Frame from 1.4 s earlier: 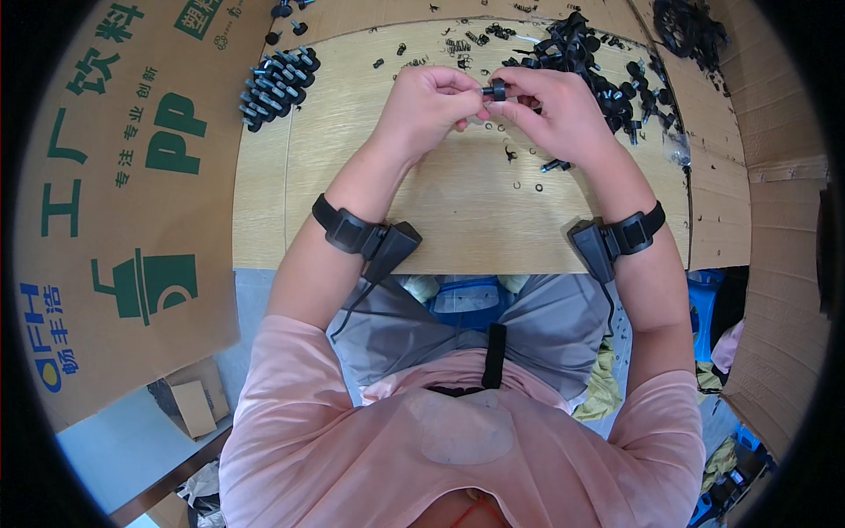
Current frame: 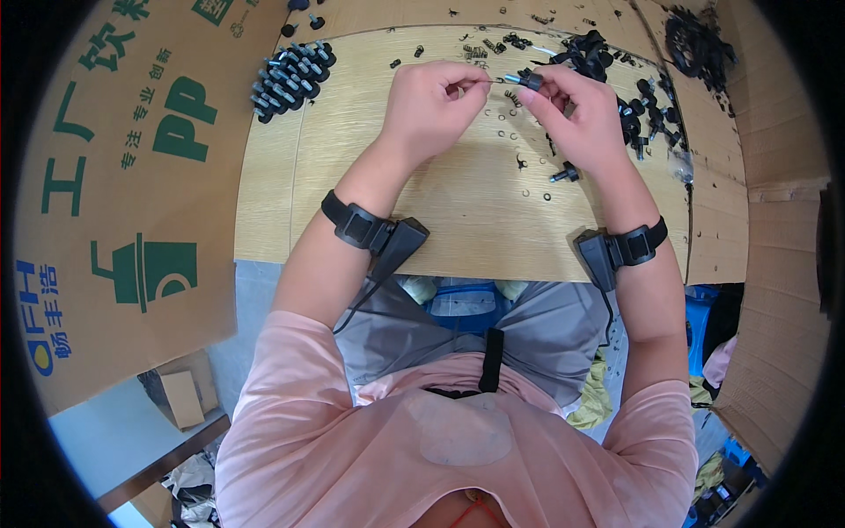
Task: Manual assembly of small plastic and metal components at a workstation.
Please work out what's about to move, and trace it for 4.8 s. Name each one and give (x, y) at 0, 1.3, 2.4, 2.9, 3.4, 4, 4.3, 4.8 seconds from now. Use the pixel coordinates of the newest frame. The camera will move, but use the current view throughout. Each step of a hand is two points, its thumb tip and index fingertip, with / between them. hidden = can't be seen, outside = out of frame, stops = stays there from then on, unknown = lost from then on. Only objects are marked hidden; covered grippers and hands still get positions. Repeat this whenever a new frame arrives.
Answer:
black knob with threaded metal stud: (526, 79) (675, 75) (525, 112) (536, 129) (542, 145) (516, 103) (456, 57) hidden
left hand: (482, 89)/(482, 82) (376, 46)/(372, 44) (524, 135)/(496, 114) (525, 145)/(512, 148) (464, 66)/(452, 83) (501, 105)/(496, 95) (439, 62)/(436, 69) (260, 55)/(262, 52)
right hand: (521, 93)/(535, 87) (681, 73)/(671, 79) (538, 112)/(515, 124) (542, 112)/(529, 150) (546, 145)/(536, 159) (514, 115)/(517, 83) (518, 117)/(516, 67) (511, 135)/(499, 94)

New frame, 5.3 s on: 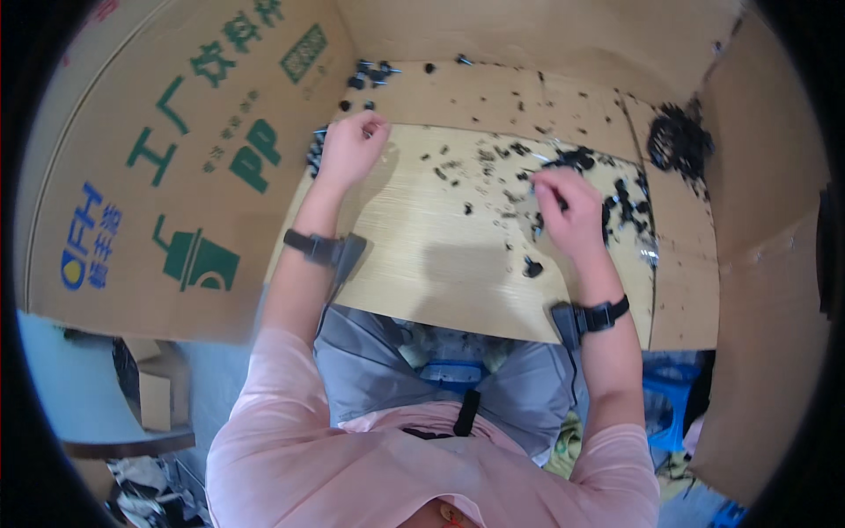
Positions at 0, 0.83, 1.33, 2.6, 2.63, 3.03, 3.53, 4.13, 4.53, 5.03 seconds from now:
black knob with threaded metal stud: (532, 268) (510, 184) (517, 186) (515, 190) (515, 189) (517, 189) (517, 189) (516, 189) (526, 178) (525, 182)
left hand: (388, 130)/(384, 127) (511, 195)/(503, 184) (504, 178)/(510, 186) (502, 194)/(507, 199) (503, 195)/(507, 198) (508, 189)/(512, 190) (504, 170)/(518, 187) (512, 183)/(516, 184) (507, 175)/(508, 170) (517, 189)/(514, 191)
right hand: (544, 184)/(540, 180) (512, 195)/(515, 177) (527, 193)/(524, 176) (519, 195)/(512, 181) (519, 195)/(513, 181) (531, 184)/(518, 172) (529, 188)/(521, 173) (522, 194)/(519, 177) (538, 178)/(537, 168) (543, 176)/(533, 166)

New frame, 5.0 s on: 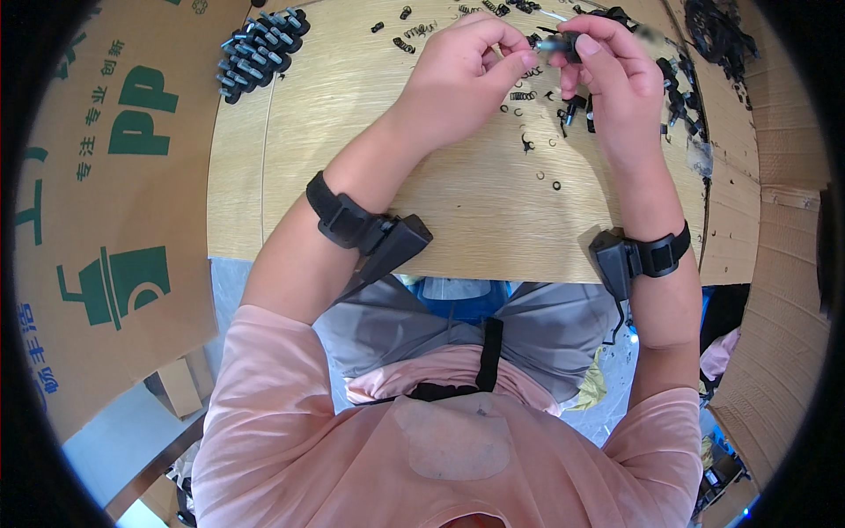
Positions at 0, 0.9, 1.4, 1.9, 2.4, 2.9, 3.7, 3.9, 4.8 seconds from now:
black knob with threaded metal stud: (561, 46) (562, 45) (549, 47) stops
left hand: (536, 59)/(529, 61) (521, 54)/(534, 50) (515, 35)/(530, 52) (513, 42)/(523, 33) (511, 51)/(520, 44) (504, 47)/(513, 59) (517, 50)/(526, 54) (517, 54)/(528, 58) (523, 60)/(520, 52)
right hand: (581, 40)/(560, 23) (575, 51)/(563, 24) (560, 61)/(547, 25) (556, 69)/(541, 32) (562, 70)/(539, 35) (564, 62)/(546, 28) (550, 63)/(542, 33) stops

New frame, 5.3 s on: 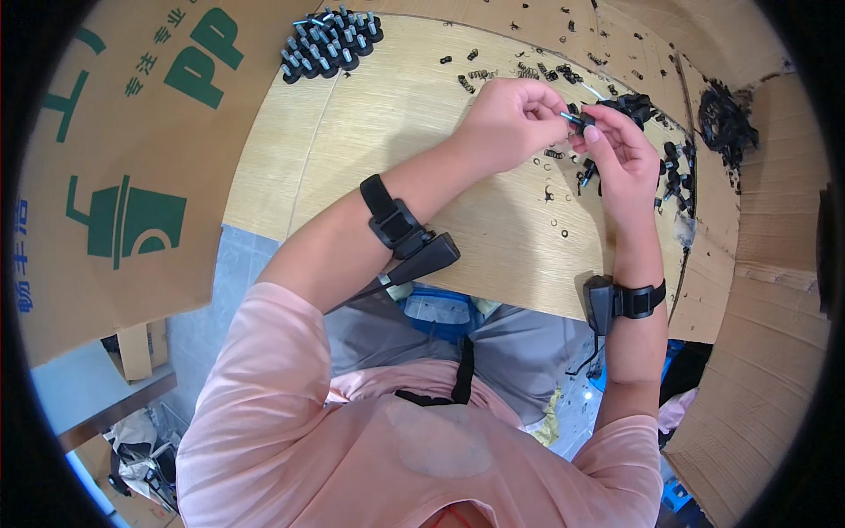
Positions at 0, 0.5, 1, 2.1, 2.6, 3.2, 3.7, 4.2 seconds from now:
black knob with threaded metal stud: (581, 123) (577, 125) (575, 121) (594, 126) (603, 130) (659, 130) (720, 149) (743, 173)
left hand: (561, 124)/(565, 120) (558, 116)/(560, 121) (553, 125)/(557, 120) (557, 121)/(558, 119) (543, 105)/(544, 101) (519, 89)/(518, 86) (508, 76)/(507, 75) (487, 64)/(486, 64)
right hand: (586, 131)/(582, 109) (579, 134)/(579, 114) (578, 132)/(577, 113) (600, 134)/(599, 117) (610, 139)/(610, 123) (663, 134)/(664, 118) (730, 151)/(726, 133) (764, 183)/(742, 159)

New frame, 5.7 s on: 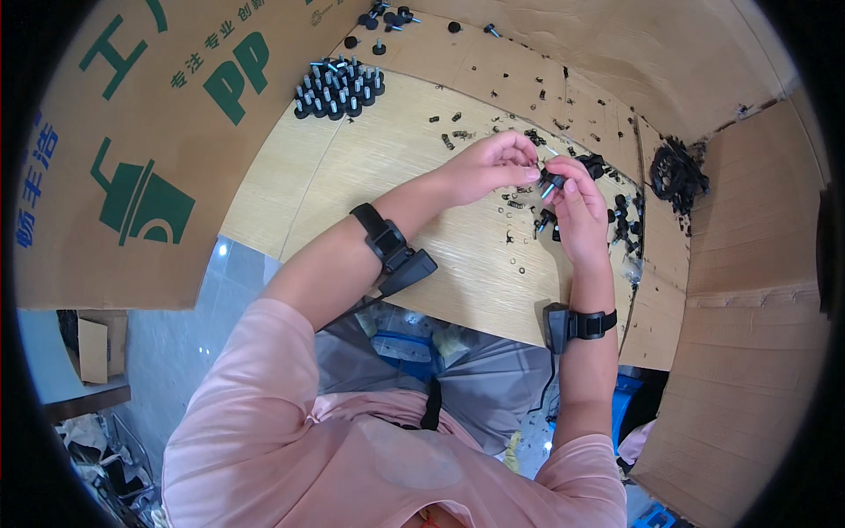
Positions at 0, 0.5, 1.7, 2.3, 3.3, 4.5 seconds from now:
black knob with threaded metal stud: (553, 185) (540, 195) (554, 187) (335, 74) (310, 78) hidden
left hand: (532, 180)/(542, 162) (537, 207)/(529, 200) (538, 205)/(534, 198) (346, 65)/(337, 68) (312, 80)/(306, 76) (460, 259)/(466, 236)
right hand: (573, 179)/(551, 166) (548, 191)/(541, 181) (560, 183)/(557, 175) (533, 191)/(536, 181) (526, 198)/(527, 187) (634, 518)/(676, 527)

